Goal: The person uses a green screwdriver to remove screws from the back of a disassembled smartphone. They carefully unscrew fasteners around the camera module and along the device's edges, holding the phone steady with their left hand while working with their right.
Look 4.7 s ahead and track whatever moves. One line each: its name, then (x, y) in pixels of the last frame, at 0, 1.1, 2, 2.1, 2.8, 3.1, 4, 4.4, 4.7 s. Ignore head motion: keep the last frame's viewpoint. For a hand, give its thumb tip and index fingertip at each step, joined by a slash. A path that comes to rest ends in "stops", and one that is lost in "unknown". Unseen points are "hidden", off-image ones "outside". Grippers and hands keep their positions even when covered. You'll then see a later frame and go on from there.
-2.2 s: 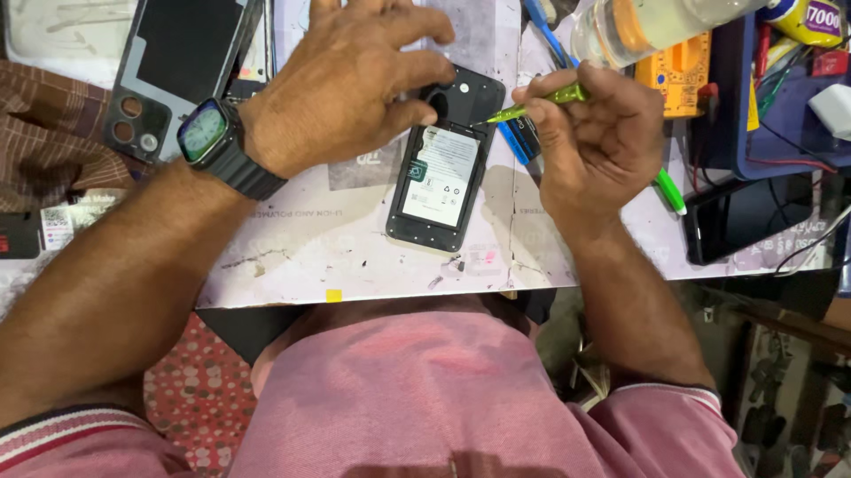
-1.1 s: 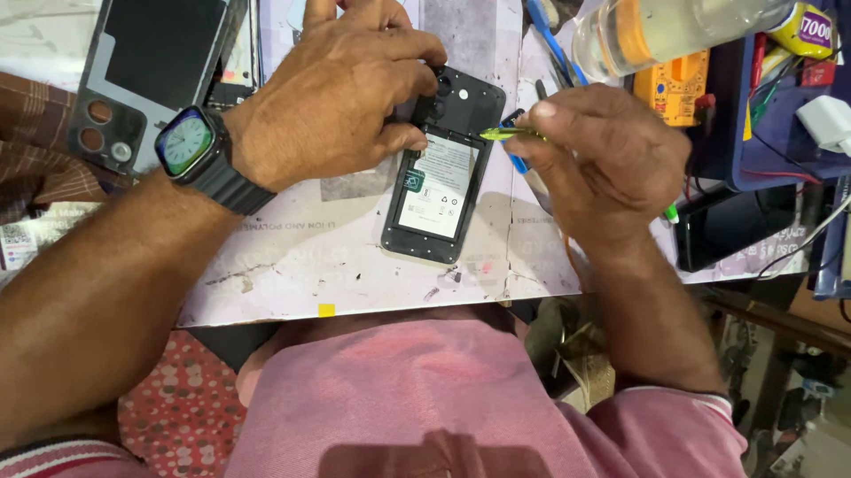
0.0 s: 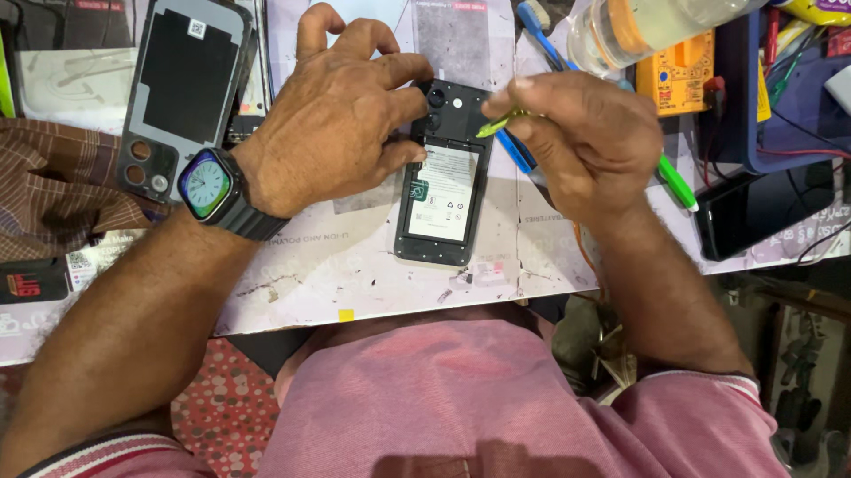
green precision screwdriver: (504, 121) (494, 119) (492, 121) (492, 119) (489, 122) (492, 115) (513, 105) (509, 112) (527, 83)
left hand: (416, 159)/(417, 116) (412, 158)/(411, 112) (411, 158)/(409, 115) (411, 158)/(409, 112) (410, 156)/(406, 112) (409, 157)/(410, 110) (411, 157)/(408, 115) (439, 167)/(434, 139) (334, 144)/(326, 156)
right hand: (504, 128)/(517, 100) (500, 119)/(510, 93) (500, 119)/(519, 91) (501, 121)/(517, 91) (499, 123)/(518, 98) (497, 118)/(514, 83) (531, 106)/(551, 60) (529, 113)/(560, 65) (549, 77)/(586, 35)

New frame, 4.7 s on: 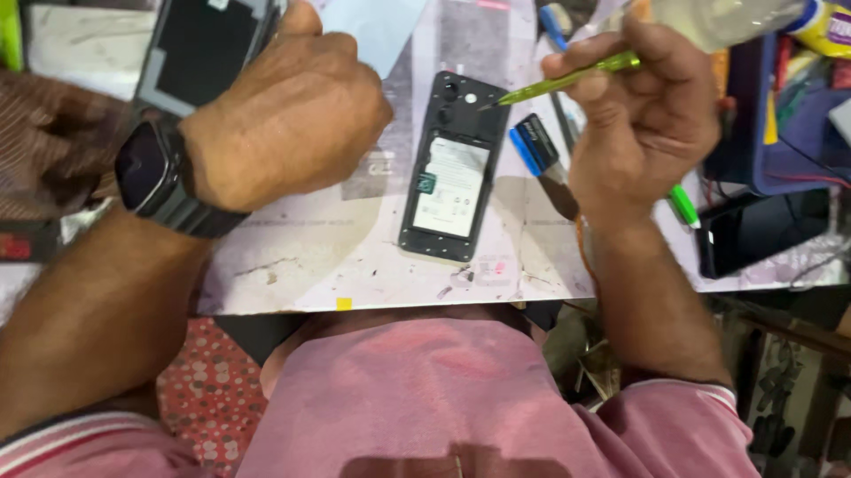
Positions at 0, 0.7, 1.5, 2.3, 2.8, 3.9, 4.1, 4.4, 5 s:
left hand: (362, 123)/(351, 135) (445, 154)/(462, 104) (443, 155)/(458, 103) (442, 155)/(457, 103) (441, 156)/(457, 102) (438, 152)/(458, 96) (441, 157)/(459, 99) stops
right hand: (588, 78)/(631, 39) (583, 65)/(627, 26) (588, 66)/(632, 28) (586, 75)/(631, 37) (590, 70)/(635, 39) (571, 64)/(591, 32) (567, 59)/(583, 39) (567, 58)/(589, 23) (558, 68)/(591, 33)

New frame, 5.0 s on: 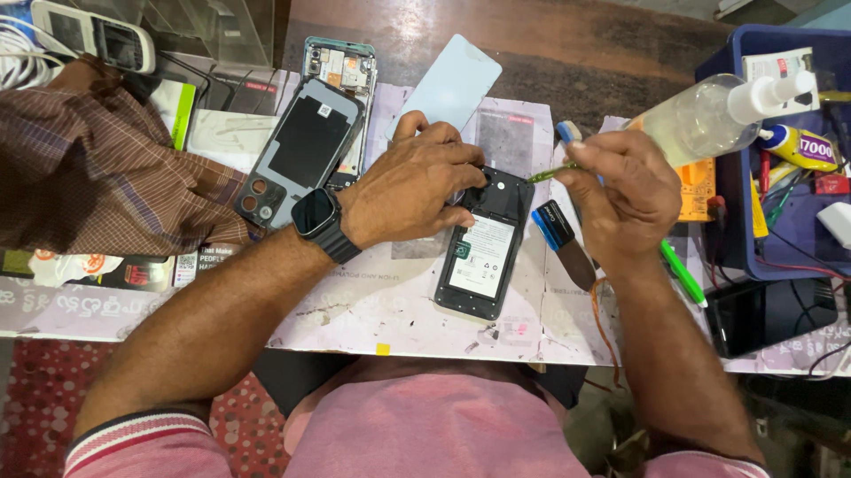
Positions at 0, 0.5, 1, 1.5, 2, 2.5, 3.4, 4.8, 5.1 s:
green precision screwdriver: (556, 171) (558, 168) (558, 168) (555, 168) (549, 174) (549, 169) (552, 167) (549, 163) (542, 158)
right hand: (552, 165)/(571, 143) (562, 167)/(575, 140) (562, 165)/(575, 146) (559, 167)/(572, 147) (547, 173)/(567, 150) (554, 166)/(566, 141) (559, 168)/(573, 133) (558, 154)/(593, 122) (550, 154)/(583, 133)

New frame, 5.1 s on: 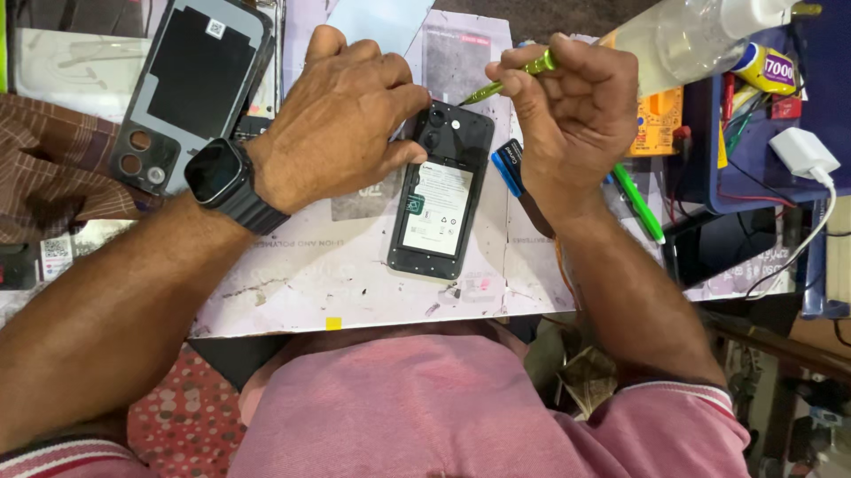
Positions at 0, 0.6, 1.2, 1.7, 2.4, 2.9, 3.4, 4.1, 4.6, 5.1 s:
green precision screwdriver: (505, 82) (500, 80) (498, 85) (481, 88) (484, 90) (482, 95) (473, 98) (479, 92) stops
right hand: (515, 77)/(556, 49) (504, 62)/(547, 39) (504, 81)/(545, 54) (485, 75)/(506, 54) (484, 83)/(498, 56) (481, 83)/(495, 61) (474, 92)/(496, 69) (483, 96)/(498, 58) (483, 78)/(499, 43) (481, 85)/(499, 49)

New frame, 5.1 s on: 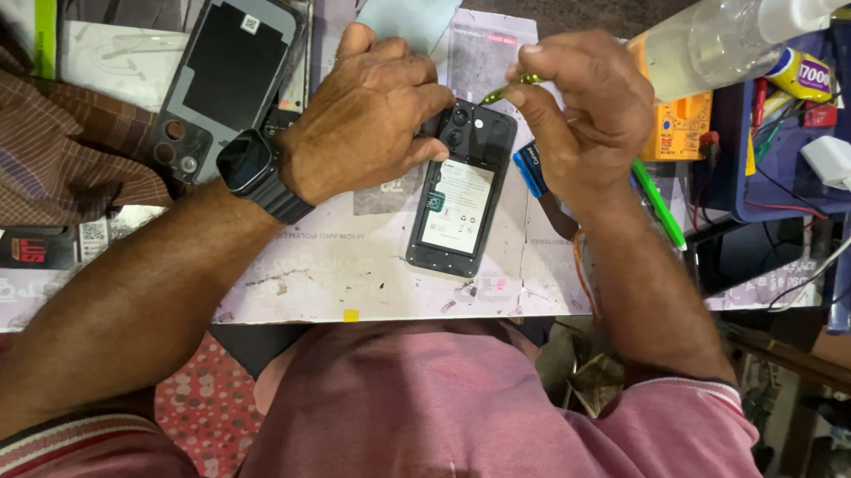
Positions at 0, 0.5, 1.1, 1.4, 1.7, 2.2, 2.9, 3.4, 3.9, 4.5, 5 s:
green precision screwdriver: (508, 89) (505, 87) (508, 93) (509, 95) (516, 89) (532, 92) (546, 90) (522, 81) (516, 85) stops
left hand: (443, 159)/(450, 104) (440, 160)/(443, 106) (439, 157)/(444, 108) (440, 156)/(443, 106) (442, 159)/(444, 103) (450, 153)/(448, 104) (348, 144)/(348, 153) (449, 159)/(440, 109) (444, 164)/(439, 110) stops
right hand: (508, 85)/(530, 50) (511, 84)/(523, 51) (504, 92)/(521, 58) (505, 97)/(520, 63) (518, 87)/(537, 43) (537, 89)/(574, 38) (554, 80)/(595, 25) (528, 77)/(576, 47) (525, 75)/(566, 46) (522, 77)/(562, 45) (515, 80)/(552, 47)

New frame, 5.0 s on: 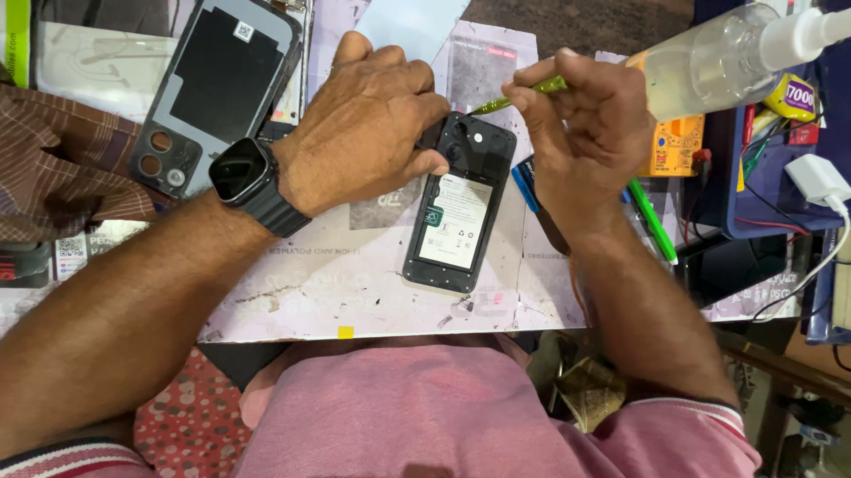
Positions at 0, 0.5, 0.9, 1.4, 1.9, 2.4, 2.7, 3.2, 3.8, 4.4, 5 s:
green precision screwdriver: (519, 97) (514, 99) (501, 105) (524, 98) (528, 99) (527, 102) (515, 122) (506, 121) (519, 117) (524, 114) (526, 116)
right hand: (520, 90)/(562, 60) (517, 93)/(553, 56) (510, 105)/(533, 67) (539, 88)/(585, 68) (545, 89)/(594, 73) (543, 92)/(590, 75) (513, 124)/(562, 104) (523, 122)/(549, 111) (534, 120)/(578, 98) (538, 115)/(585, 92) (543, 119)/(589, 98)

